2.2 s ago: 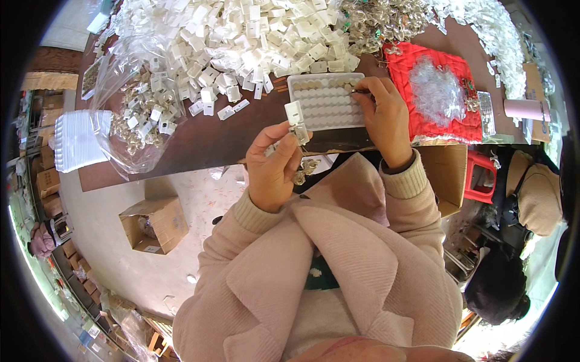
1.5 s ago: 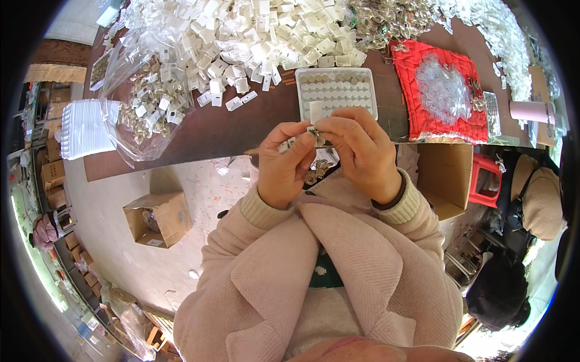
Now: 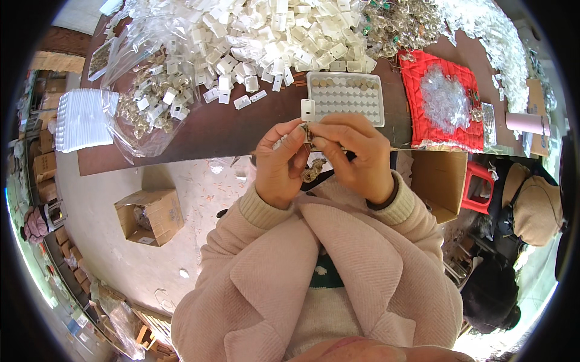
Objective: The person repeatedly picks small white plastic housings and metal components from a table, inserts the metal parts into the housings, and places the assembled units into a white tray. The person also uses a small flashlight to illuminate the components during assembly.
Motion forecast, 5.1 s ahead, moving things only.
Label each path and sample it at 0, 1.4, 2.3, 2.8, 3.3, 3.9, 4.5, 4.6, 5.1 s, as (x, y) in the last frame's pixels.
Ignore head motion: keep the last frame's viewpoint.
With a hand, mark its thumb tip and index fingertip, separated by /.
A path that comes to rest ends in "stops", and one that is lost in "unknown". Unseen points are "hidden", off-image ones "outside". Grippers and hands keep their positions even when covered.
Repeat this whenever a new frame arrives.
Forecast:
white hinged plastic housing with key ring: (308, 122) (330, 144) (340, 147) (339, 149) (340, 151) (343, 154) (345, 153) (349, 154) (347, 159)
white plastic housing with key ring: (280, 143) hidden hidden hidden hidden hidden hidden hidden (313, 157)
left hand: (297, 131)/(300, 122) (315, 139)/(324, 140) (329, 144)/(334, 137) (328, 143)/(334, 140) (329, 145)/(335, 141) (332, 148)/(337, 142) (335, 148)/(340, 142) (339, 149)/(344, 141) (336, 151)/(336, 138)
right hand: (320, 141)/(318, 127) (343, 155)/(342, 145) (417, 135)/(423, 126) (419, 130)/(424, 121) (421, 122)/(423, 113) (423, 129)/(425, 124) (444, 123)/(443, 112) (423, 127)/(424, 113) (359, 152)/(360, 138)

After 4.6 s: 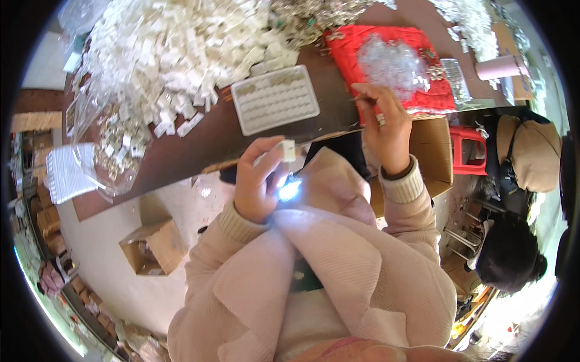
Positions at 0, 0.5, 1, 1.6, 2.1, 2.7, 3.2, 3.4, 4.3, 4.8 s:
white hinged plastic housing with key ring: (287, 151) (278, 157) (272, 157) hidden hidden hidden hidden hidden hidden hidden
white hinged plastic housing: hidden hidden hidden hidden (258, 147) (267, 137) (267, 138) (266, 140) (248, 137) (241, 144)
metal key ring with LED component: hidden hidden hidden hidden hidden hidden (318, 70) (321, 73) (262, 140) (260, 143)
left hand: (275, 149)/(280, 139) (267, 152)/(268, 140) (265, 154)/(264, 144) (176, 114)/(161, 105) (256, 161)/(245, 143) (259, 148)/(269, 137) (255, 145)/(267, 136) (256, 148)/(268, 138) (253, 147)/(242, 137) (252, 156)/(240, 142)
right hand: (364, 102)/(357, 87) (290, 147)/(278, 134) (288, 150)/(280, 145) (279, 151)/(273, 145) (272, 128)/(264, 123) (329, 53)/(328, 44) (338, 70)/(329, 58) (330, 66)/(321, 62) (280, 155)/(265, 141) (274, 144)/(266, 136)

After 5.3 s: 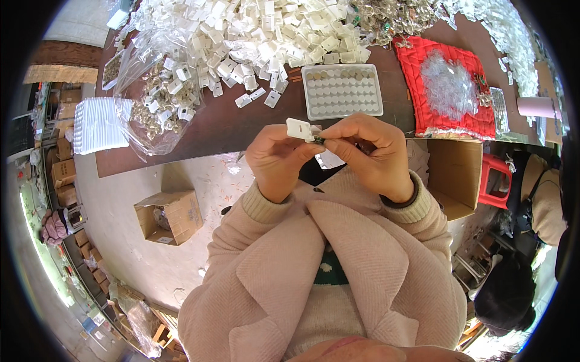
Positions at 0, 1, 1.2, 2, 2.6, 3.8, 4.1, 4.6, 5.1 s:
white hinged plastic housing: (304, 131) (300, 119) (303, 122) (287, 110) (289, 108) (288, 105) (290, 110) (288, 113) (311, 130)
metal key ring with LED component: (320, 140) (306, 129) (311, 134) (297, 135) (297, 122) (304, 136) (307, 141) (302, 148) (318, 167)
left hand: (315, 148)/(300, 131) (304, 135)/(291, 126) (308, 139)/(294, 130) (282, 122)/(279, 113) (284, 124)/(282, 113) (280, 117)/(279, 109) (282, 121)/(282, 113) (285, 128)/(285, 118) (294, 131)/(305, 123)
right hand: (330, 146)/(327, 136) (319, 142)/(326, 123) (324, 141)/(330, 122) (337, 84)/(327, 75) (312, 118)/(302, 107) (319, 81)/(310, 72) (308, 111)/(299, 104) (303, 145)/(298, 121) (317, 137)/(317, 123)

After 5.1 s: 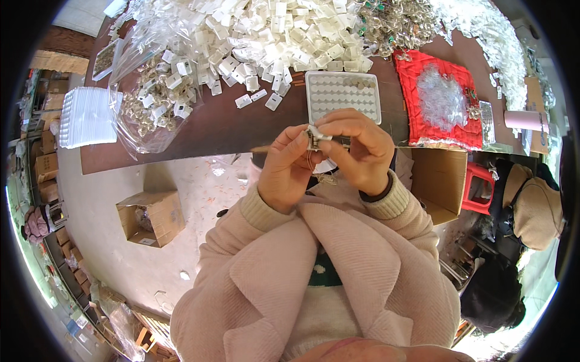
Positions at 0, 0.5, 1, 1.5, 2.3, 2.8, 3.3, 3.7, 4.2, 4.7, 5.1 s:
white hinged plastic housing: (314, 136) (314, 138) (336, 138) (346, 148) (346, 147) (339, 149) hidden hidden hidden hidden hidden
white hinged plastic housing: hidden hidden hidden hidden hidden hidden (318, 131) (312, 133) (306, 118) (311, 119) (332, 130)
metal key ring with LED component: (319, 172) (321, 180) (333, 175) (352, 176) (342, 179) hidden hidden hidden hidden hidden hidden
metal key ring with LED component: hidden hidden hidden hidden hidden hidden hidden hidden (386, 49) (426, 61) (386, 117)
left hand: (297, 136)/(308, 128) (302, 134)/(312, 131) (324, 136)/(335, 133) (335, 144)/(339, 138) (333, 144)/(337, 135) (331, 148)/(329, 137) (305, 127)/(318, 117) (311, 129)/(318, 117) (306, 124)/(314, 116) (305, 125)/(318, 119) (328, 140)/(338, 127)
right hand: (321, 143)/(323, 129) (326, 148)/(324, 139) (347, 162)/(350, 146) (418, 112)/(422, 105) (364, 151)/(361, 133) (357, 150)/(359, 142) (364, 83)/(362, 78) (369, 75)/(369, 69) (392, 57)/(383, 45) (421, 68)/(424, 57) (389, 129)/(394, 116)

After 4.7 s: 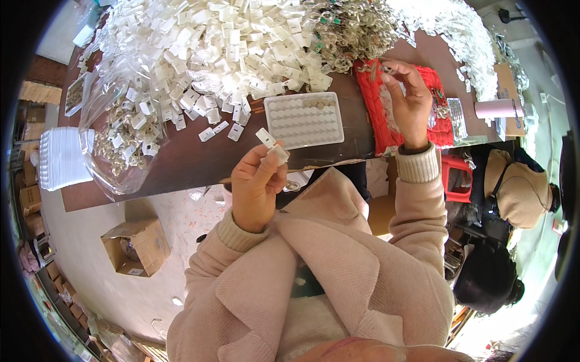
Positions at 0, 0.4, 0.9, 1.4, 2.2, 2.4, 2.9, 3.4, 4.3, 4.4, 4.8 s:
white hinged plastic housing: hidden hidden hidden hidden (253, 182) (250, 181) hidden hidden (263, 169) (264, 168) hidden
white hinged plastic housing: (273, 146) (294, 156) (288, 173) (276, 168) (271, 154) (267, 154) (260, 142) (271, 141) (287, 145) stops
metal key ring with LED component: (387, 71) (348, 135) (306, 168) (291, 175) (284, 173) (282, 178) (280, 175) (289, 177) stops
left hand: (268, 154)/(280, 145) (291, 166)/(301, 151) (293, 186)/(293, 160) (288, 181)/(277, 166) (274, 169)/(262, 157) (267, 170)/(259, 160) (255, 153)/(254, 144) (264, 154)/(265, 143) (277, 161)/(280, 148) (277, 160)/(280, 148) (274, 155)/(276, 144)
right hand: (382, 78)/(385, 67) (353, 146)/(356, 133) (320, 168)/(317, 160) (303, 179)/(298, 169) (296, 171)/(294, 161) (289, 174)/(290, 160) (330, 115)/(325, 105) (326, 108)/(324, 101) (296, 159)/(290, 148) (296, 158)/(290, 149) (337, 107)/(337, 100)

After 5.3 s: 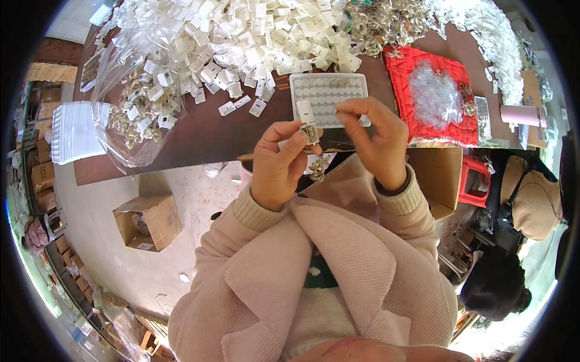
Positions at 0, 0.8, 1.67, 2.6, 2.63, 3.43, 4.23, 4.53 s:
white hinged plastic housing: (308, 122) (305, 132) (308, 147) (328, 153) (329, 152) (326, 154) hidden hidden
white hinged plastic housing: (257, 108) (257, 108) (257, 108) (257, 108) (257, 108) (257, 108) (257, 108) (257, 129)
metal key ring with LED component: (317, 164) (312, 169) (318, 189) (334, 182) (333, 181) hidden hidden hidden
left hand: (294, 133)/(301, 124) (294, 141)/(295, 131) (294, 142)/(307, 139) (318, 149)/(323, 143) (318, 149)/(324, 143) (313, 153)/(315, 141) (246, 140)/(242, 134) (265, 143)/(258, 130)
right hand: (344, 117)/(344, 107) (326, 145)/(323, 118) (318, 156)/(317, 148) (414, 103)/(415, 95) (415, 103)/(416, 95) (340, 148)/(341, 142) (277, 101)/(278, 100) (281, 139)/(272, 133)

